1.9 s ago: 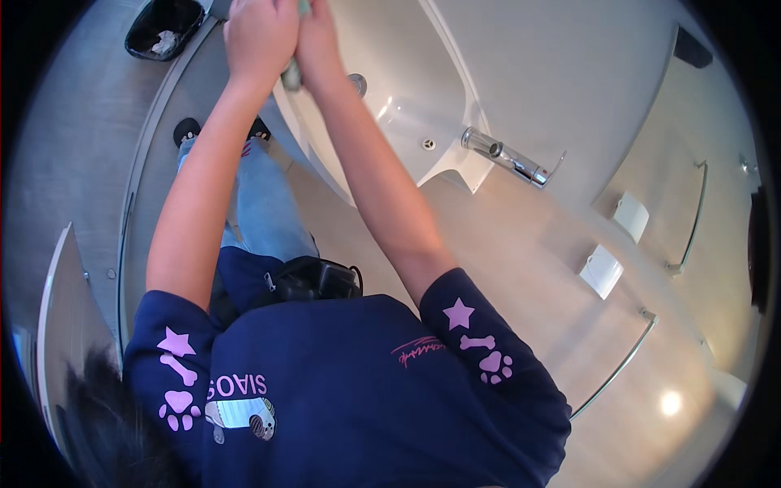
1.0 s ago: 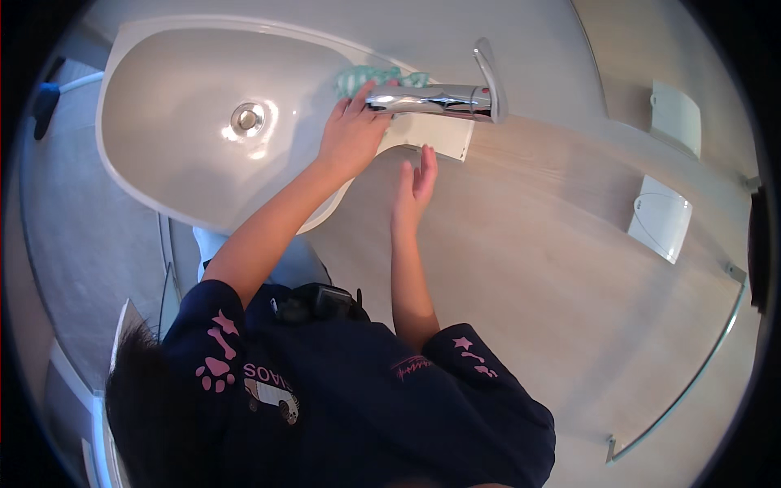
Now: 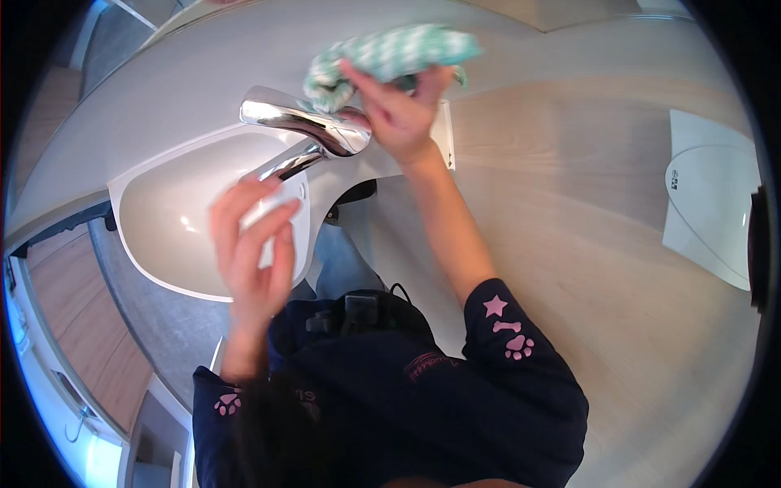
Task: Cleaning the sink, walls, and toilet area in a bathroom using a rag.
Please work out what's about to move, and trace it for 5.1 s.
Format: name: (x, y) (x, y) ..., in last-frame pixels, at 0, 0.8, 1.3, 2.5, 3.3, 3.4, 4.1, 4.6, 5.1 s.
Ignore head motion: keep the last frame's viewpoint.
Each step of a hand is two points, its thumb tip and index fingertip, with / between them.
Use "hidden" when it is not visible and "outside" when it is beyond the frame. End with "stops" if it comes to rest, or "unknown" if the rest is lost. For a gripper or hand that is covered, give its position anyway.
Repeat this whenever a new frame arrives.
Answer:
green and white checkered rag: (390, 56) (444, 105) (494, 90) (475, 148) (198, 130) (202, 124) (229, 81) (237, 130) (281, 221)
left hand: (288, 219)/(297, 198) (144, 297)/(136, 284) (126, 265)/(112, 263) (132, 228)/(133, 217) (129, 229)/(132, 217) (129, 230)/(131, 218) (137, 228)/(140, 216) stops
right hand: (371, 92)/(365, 73) (427, 102)/(462, 91) (468, 86)/(504, 88) (487, 155)/(489, 135) (104, 123)/(141, 49) (96, 158)/(115, 89) (190, 117)/(235, 72) (243, 115)/(242, 109) (313, 215)/(305, 196)

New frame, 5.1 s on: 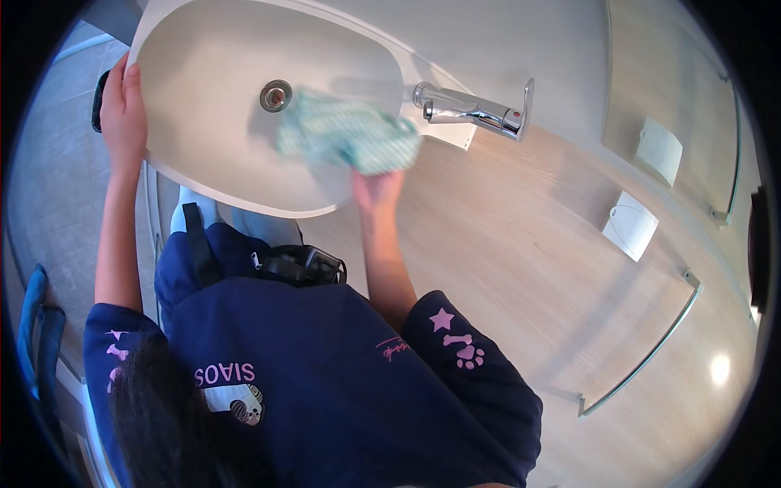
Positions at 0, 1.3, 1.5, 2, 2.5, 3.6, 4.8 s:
green and white checkered rag: (349, 133) (308, 176) (185, 178) (168, 158) (168, 105) (163, 84) (160, 121)
left hand: (132, 67)/(134, 54) (133, 58)/(135, 45) (142, 51)/(144, 43) (136, 55)/(145, 44) (183, 100)/(155, 83) (171, 36)/(174, 15) (178, 100)/(197, 86)
right hand: (401, 144)/(389, 122) (281, 178)/(285, 175) (202, 152)/(190, 165) (192, 201)/(164, 176) (325, 153)/(318, 144) (218, 431)/(192, 432) (380, 227)/(329, 184)

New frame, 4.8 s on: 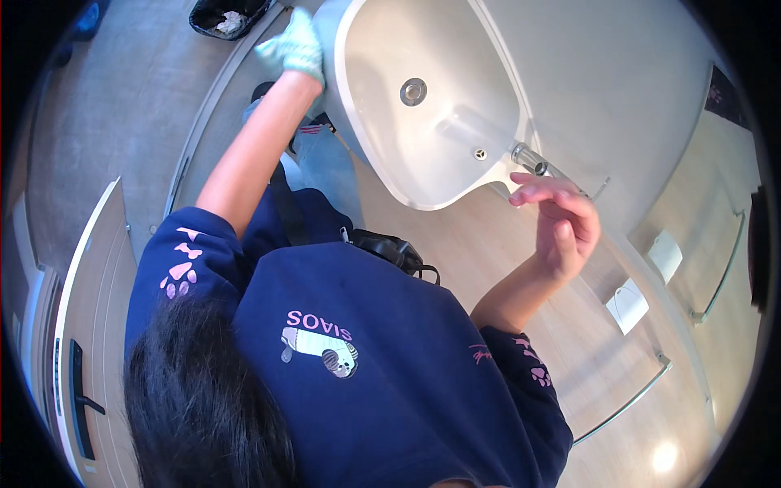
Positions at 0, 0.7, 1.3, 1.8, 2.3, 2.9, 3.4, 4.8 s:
green and white checkered rag: (295, 48) (425, 140) (373, 134) (417, 145) (359, 113) (457, 141) (468, 148) (341, 68)
left hand: (326, 41)/(348, 41) (441, 150)/(462, 111) outside outside outside outside outside outside
right hand: (564, 234)/(553, 197) (518, 159)/(501, 116) (357, 143)/(354, 126) (406, 151)/(410, 127) (346, 124)/(355, 89) (464, 154)/(465, 131) (469, 162)/(485, 142) (337, 74)/(327, 56)

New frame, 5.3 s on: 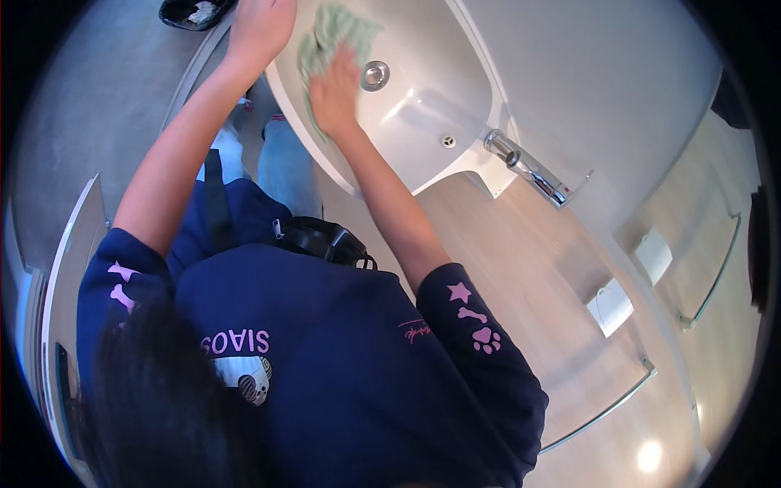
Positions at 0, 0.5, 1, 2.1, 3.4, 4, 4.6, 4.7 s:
green and white checkered rag: (332, 51) (386, 88) (393, 59) (388, 76) (365, 82) (387, 78) (387, 84) (364, 87)
right hand: (318, 79)/(348, 49) (371, 110)/(385, 77) (365, 93)/(395, 71) (372, 96)/(387, 81) (361, 107)/(372, 86) (379, 98)/(389, 85) (385, 101)/(391, 71) (374, 102)/(381, 71)

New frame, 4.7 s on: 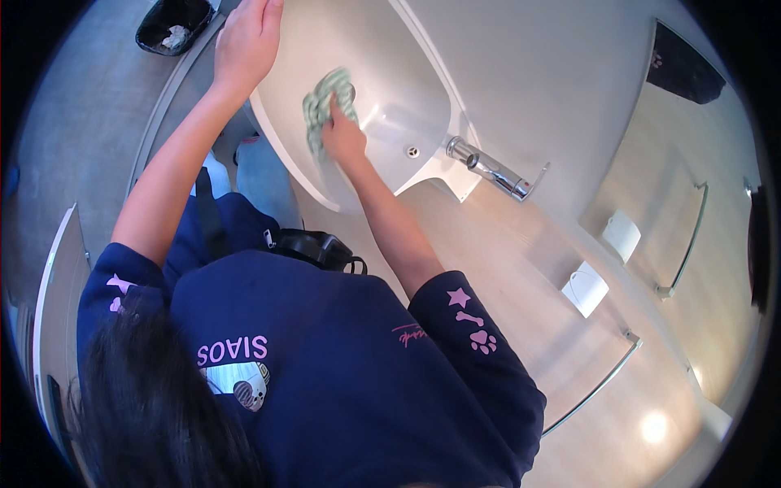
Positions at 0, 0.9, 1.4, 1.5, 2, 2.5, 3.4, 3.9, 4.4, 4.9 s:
green and white checkered rag: (327, 107) (333, 121) (344, 111) (341, 109) (332, 119) (347, 136) (332, 113) (342, 116) (325, 116) (323, 118)
right hand: (337, 121)/(342, 91) (342, 133)/(341, 102) (341, 126)/(354, 94) (336, 127)/(347, 92) (329, 135)/(341, 97) (345, 145)/(362, 115) (323, 136)/(345, 97) (333, 133)/(359, 112) (311, 137)/(330, 118) (316, 131)/(335, 108)

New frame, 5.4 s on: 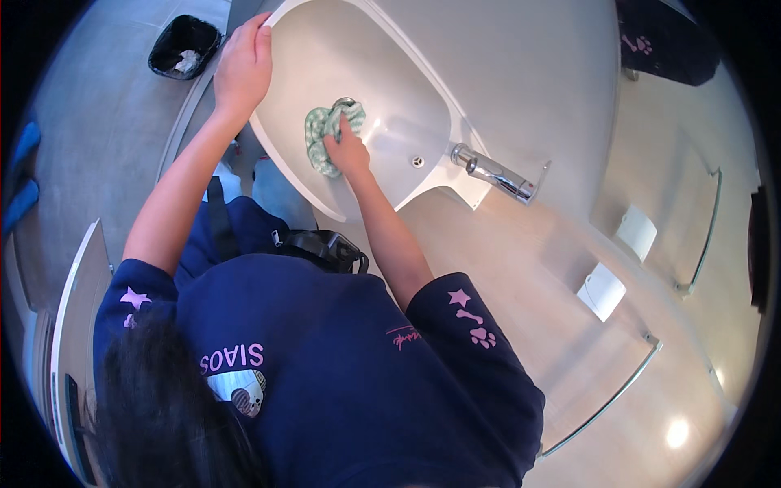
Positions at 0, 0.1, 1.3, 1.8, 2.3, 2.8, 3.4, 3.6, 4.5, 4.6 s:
green and white checkered rag: (331, 132) (329, 124) (332, 124) (333, 135) (334, 132) (334, 118) (325, 131) (355, 139) (346, 127) (330, 134)
right hand: (325, 139)/(342, 114) (324, 132)/(347, 108) (327, 132)/(346, 102) (327, 143)/(357, 111) (326, 146)/(355, 108) (332, 129)/(356, 98) (333, 143)/(342, 108) (356, 146)/(363, 110) (344, 138)/(361, 97) (332, 148)/(346, 104)

